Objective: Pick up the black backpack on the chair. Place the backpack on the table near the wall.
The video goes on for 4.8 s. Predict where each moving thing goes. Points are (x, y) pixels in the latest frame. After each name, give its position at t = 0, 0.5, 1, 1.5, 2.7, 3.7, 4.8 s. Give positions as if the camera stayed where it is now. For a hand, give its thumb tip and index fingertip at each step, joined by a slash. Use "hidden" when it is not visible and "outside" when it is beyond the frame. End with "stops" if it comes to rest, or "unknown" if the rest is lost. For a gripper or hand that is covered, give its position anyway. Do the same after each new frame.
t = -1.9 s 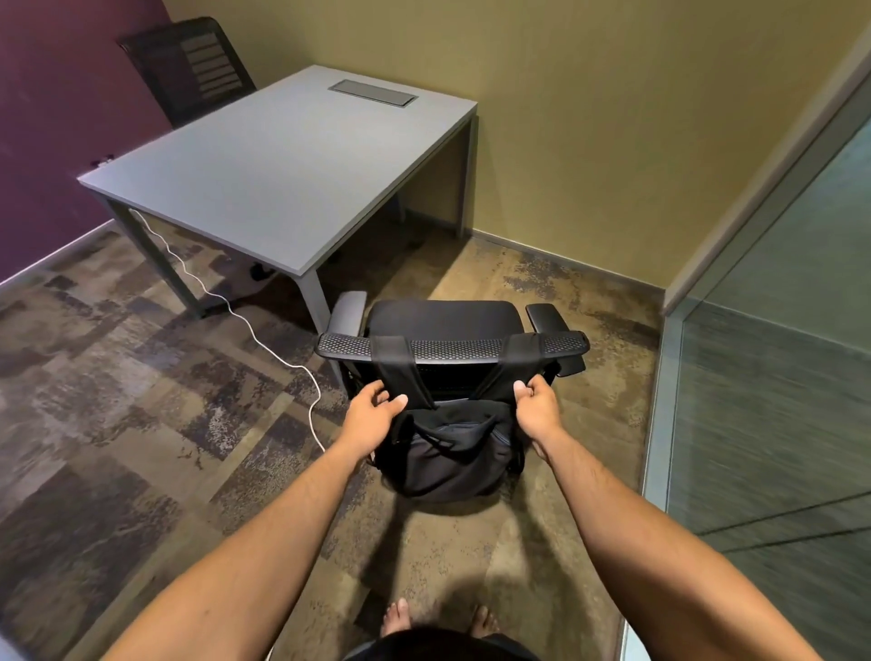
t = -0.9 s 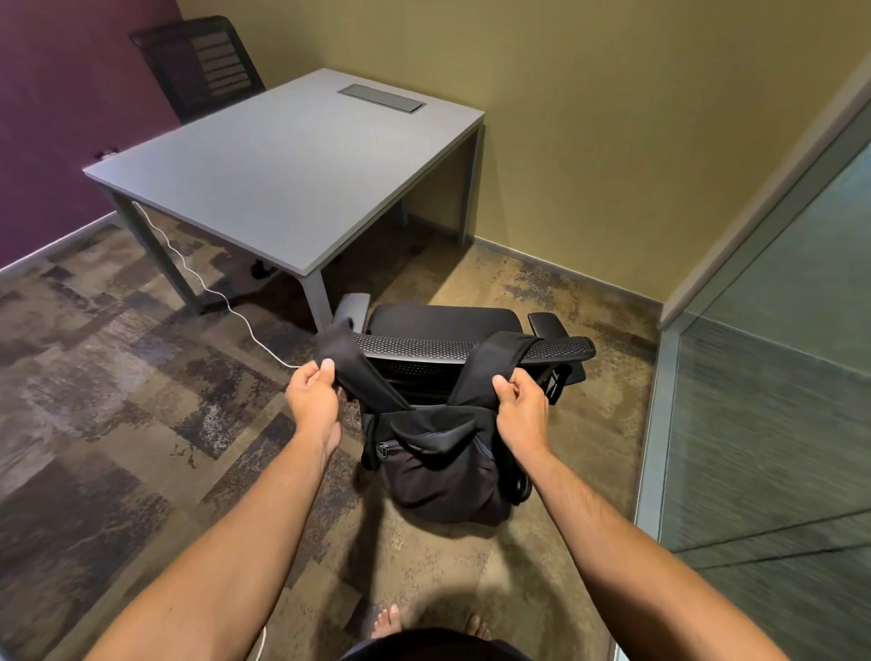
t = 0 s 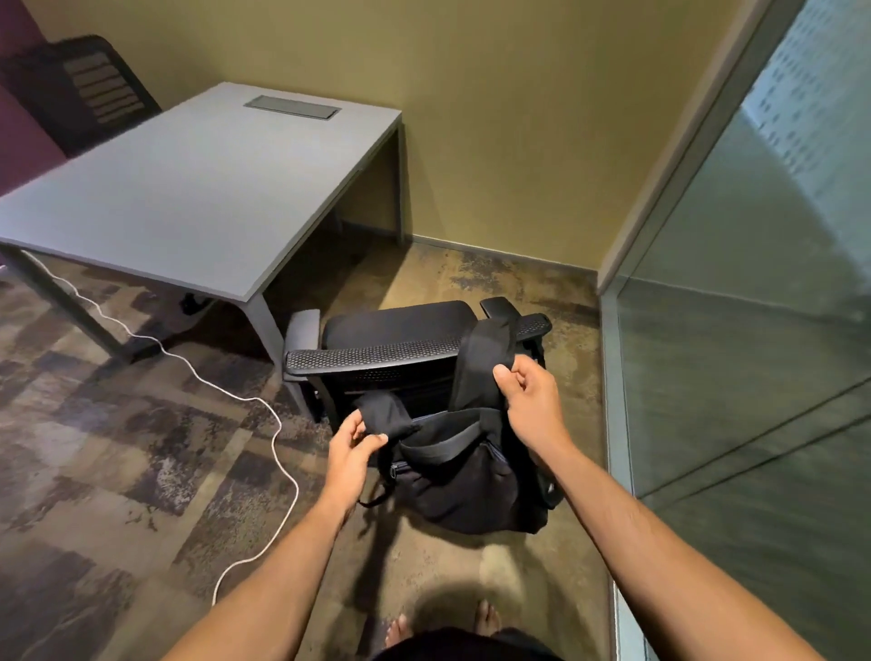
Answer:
black backpack: (463, 466) (510, 470) (621, 467) (687, 421) (673, 204) (586, 123) (503, 80)
left hand: (386, 439)/(371, 414) (436, 434)/(451, 419) (548, 397)/(574, 390) (630, 350)/(652, 348) (626, 170)/(631, 169) (545, 111)/(544, 113) (462, 73)/(462, 68)
right hand: (496, 368)/(518, 387) (588, 361)/(600, 391) (743, 371)/(744, 387) (747, 412)/(753, 387) (719, 172)/(721, 167) (605, 105)/(604, 103) (499, 64)/(500, 57)

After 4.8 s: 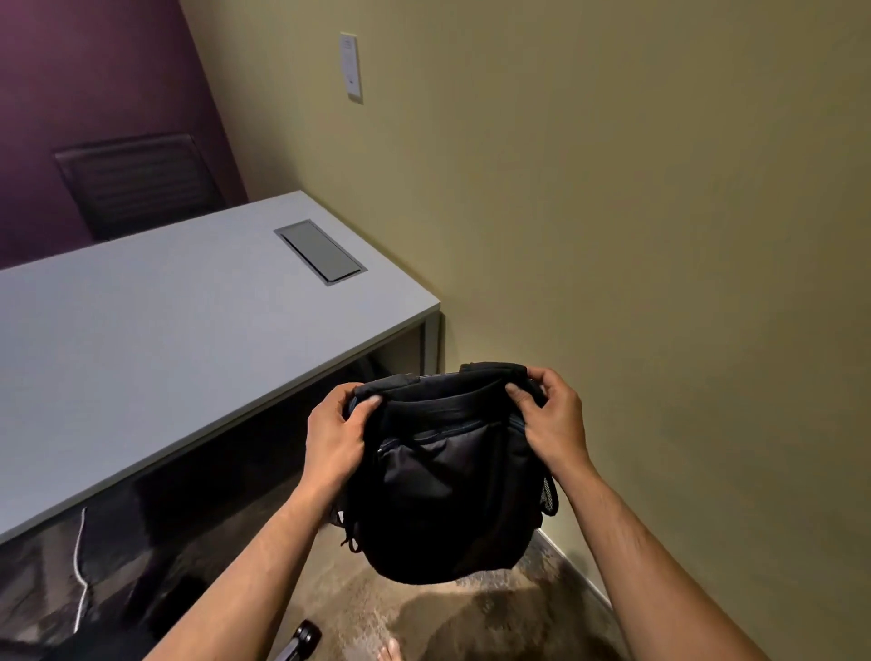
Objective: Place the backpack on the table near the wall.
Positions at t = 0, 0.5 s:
black backpack: (444, 474) (405, 320)
left hand: (377, 395)/(378, 388) (350, 249)/(353, 241)
right hand: (506, 387)/(512, 377) (466, 247)/(472, 240)

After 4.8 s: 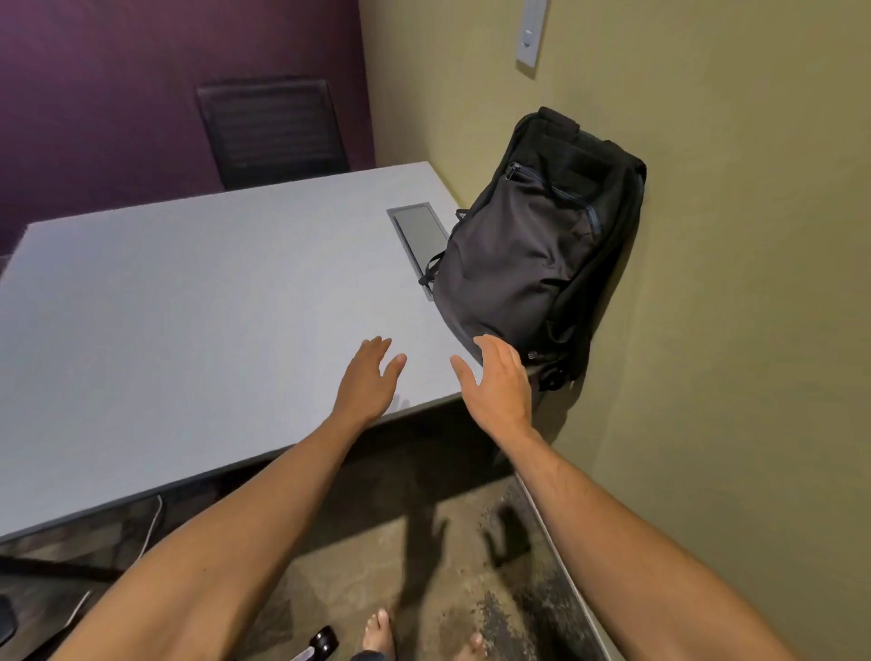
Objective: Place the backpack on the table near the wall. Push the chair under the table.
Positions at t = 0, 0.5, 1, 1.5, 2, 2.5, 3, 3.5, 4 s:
left hand: (400, 354)/(387, 338) (271, 429)/(256, 403) (88, 546)/(64, 520) outside outside unknown
right hand: (457, 357)/(478, 339) (314, 414)/(346, 377) (141, 508)/(186, 445) outside outside outside unknown

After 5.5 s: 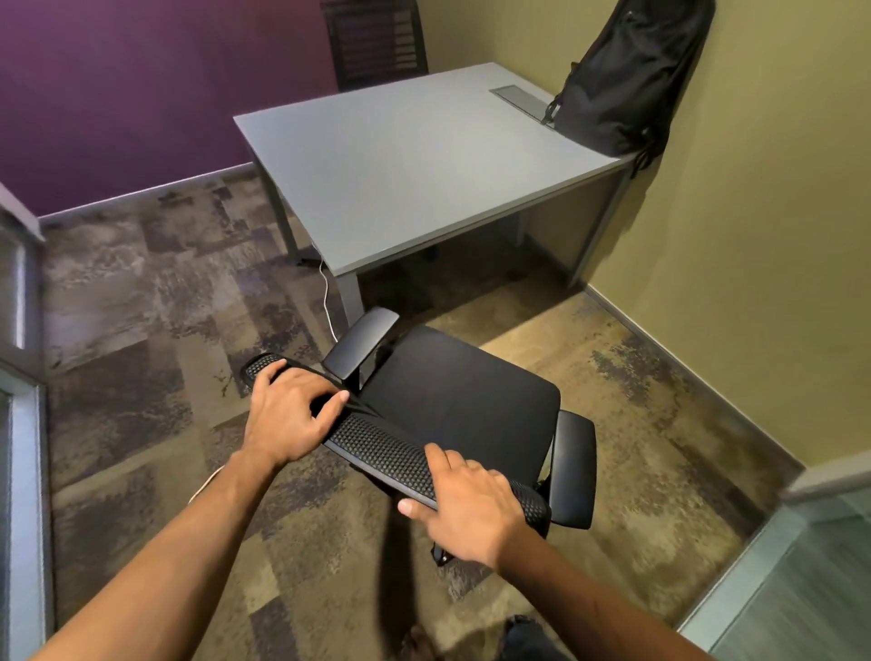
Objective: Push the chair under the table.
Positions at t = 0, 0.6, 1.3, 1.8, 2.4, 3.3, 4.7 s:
black mesh-back office chair with armrests: (429, 429) (462, 409) (519, 362) (549, 322) (565, 283) (576, 228) (575, 181)
left hand: (342, 391)/(338, 397) (407, 371)/(396, 387) (504, 322)/(492, 346) (552, 277)/(543, 301) (582, 231)/(557, 261) (585, 179)/(557, 204) (559, 150)/(538, 177)
right hand: (402, 497)/(431, 443) (478, 457)/(493, 405) (586, 361)/(614, 356) (630, 299)/(658, 302) (647, 241)/(651, 242) (642, 179)/(637, 184) (609, 147)/(607, 153)

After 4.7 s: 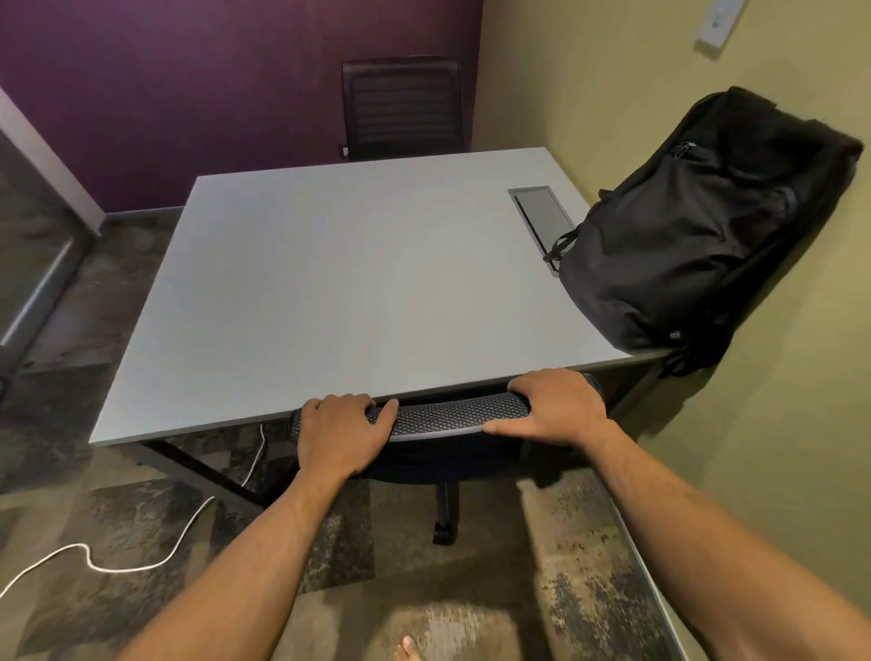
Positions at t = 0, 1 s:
left hand: (393, 400)/(373, 416) (413, 384)/(375, 346)
right hand: (482, 425)/(516, 406) (495, 362)/(523, 334)

